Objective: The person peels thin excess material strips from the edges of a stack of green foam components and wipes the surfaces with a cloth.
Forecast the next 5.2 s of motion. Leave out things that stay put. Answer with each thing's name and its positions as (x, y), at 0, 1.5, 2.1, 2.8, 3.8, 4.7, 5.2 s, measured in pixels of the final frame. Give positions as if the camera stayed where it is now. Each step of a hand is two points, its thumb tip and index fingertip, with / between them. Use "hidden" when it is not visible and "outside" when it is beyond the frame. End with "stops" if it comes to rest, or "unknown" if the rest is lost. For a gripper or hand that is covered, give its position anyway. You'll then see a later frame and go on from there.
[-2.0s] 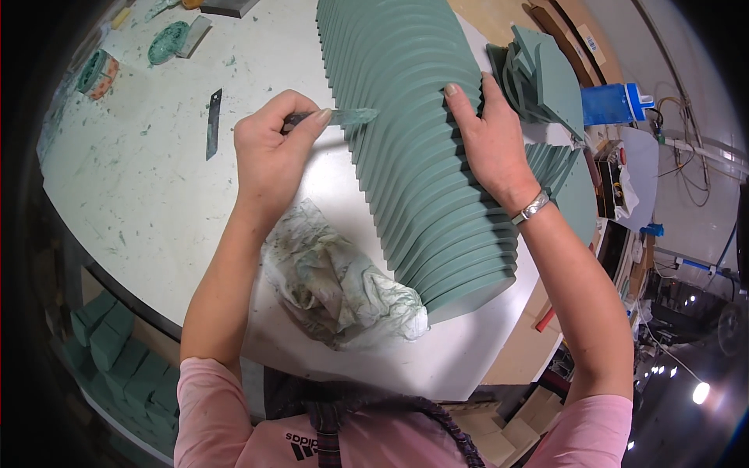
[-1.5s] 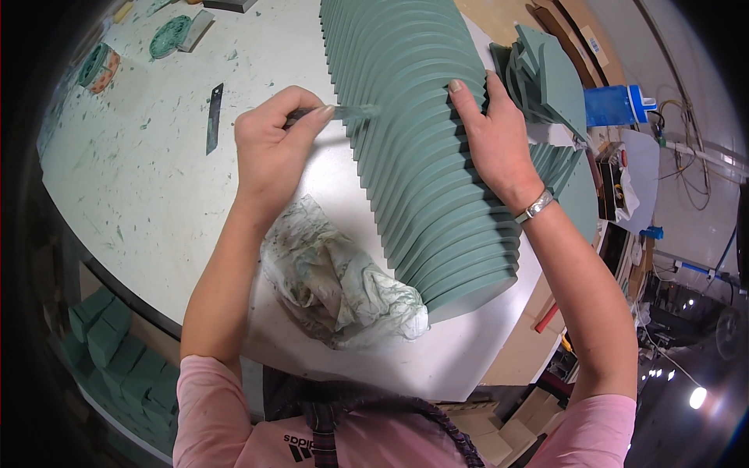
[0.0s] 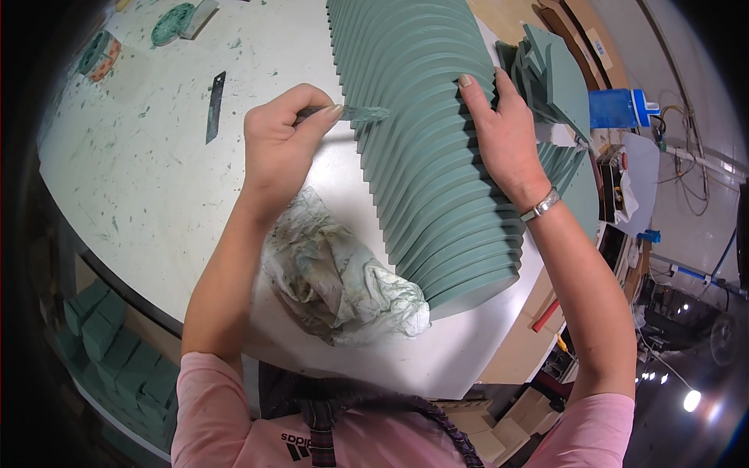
metal scraper blade coated in green putty: (350, 113) (341, 128) (342, 134) (339, 125) (341, 126) (338, 118) (339, 118)
left hand: (331, 109)/(328, 117) (323, 125)/(321, 128) (321, 128)/(317, 135) (322, 122)/(320, 129) (325, 122)/(323, 127) (321, 121)/(323, 123) (321, 115)/(322, 120)

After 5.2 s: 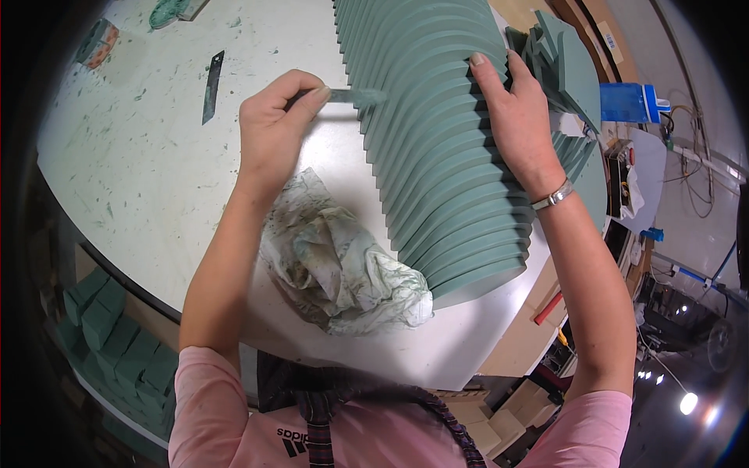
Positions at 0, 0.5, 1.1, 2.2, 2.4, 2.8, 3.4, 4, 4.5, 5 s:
metal scraper blade coated in green putty: (342, 96) (350, 93) (352, 75) (353, 52) (356, 54) (326, 66) (382, 133) (340, 92) (336, 65) (330, 42)
long ribbed stack of green foam plates: (435, 130) (435, 124) (431, 120) (432, 119) (432, 119) (431, 121) (431, 104) (439, 85) (432, 81) (432, 77)
left hand: (322, 93)/(324, 98) (328, 88)/(328, 95) (333, 74)/(332, 81) (338, 50)/(336, 59) (341, 50)/(339, 59) (303, 63)/(306, 75) (362, 125)/(368, 132) (326, 87)/(327, 98) (319, 57)/(312, 66) (314, 36)/(306, 46)
right hand: (473, 58)/(493, 66) (476, 58)/(489, 65) (476, 59)/(500, 58) (475, 60)/(499, 60) (476, 61)/(503, 59) (474, 61)/(501, 60) (487, 57)/(481, 73) stops

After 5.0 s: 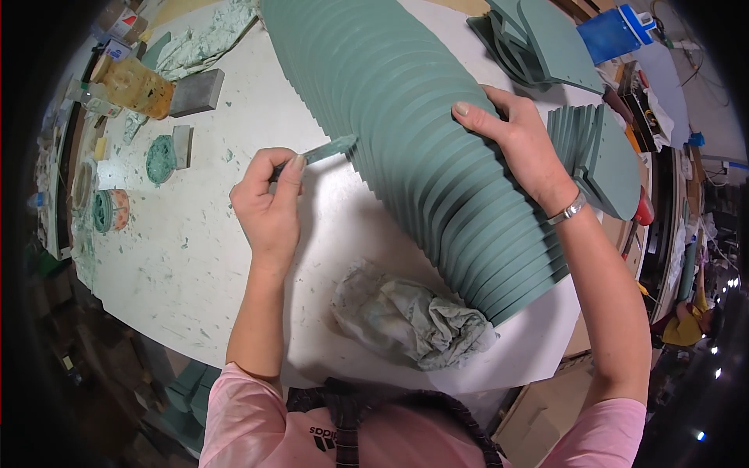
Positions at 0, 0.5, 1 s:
metal scraper blade coated in green putty: (318, 153) (313, 135) (319, 132)
left hand: (302, 157)/(301, 166) (295, 134)/(295, 144) (302, 133)/(303, 138)

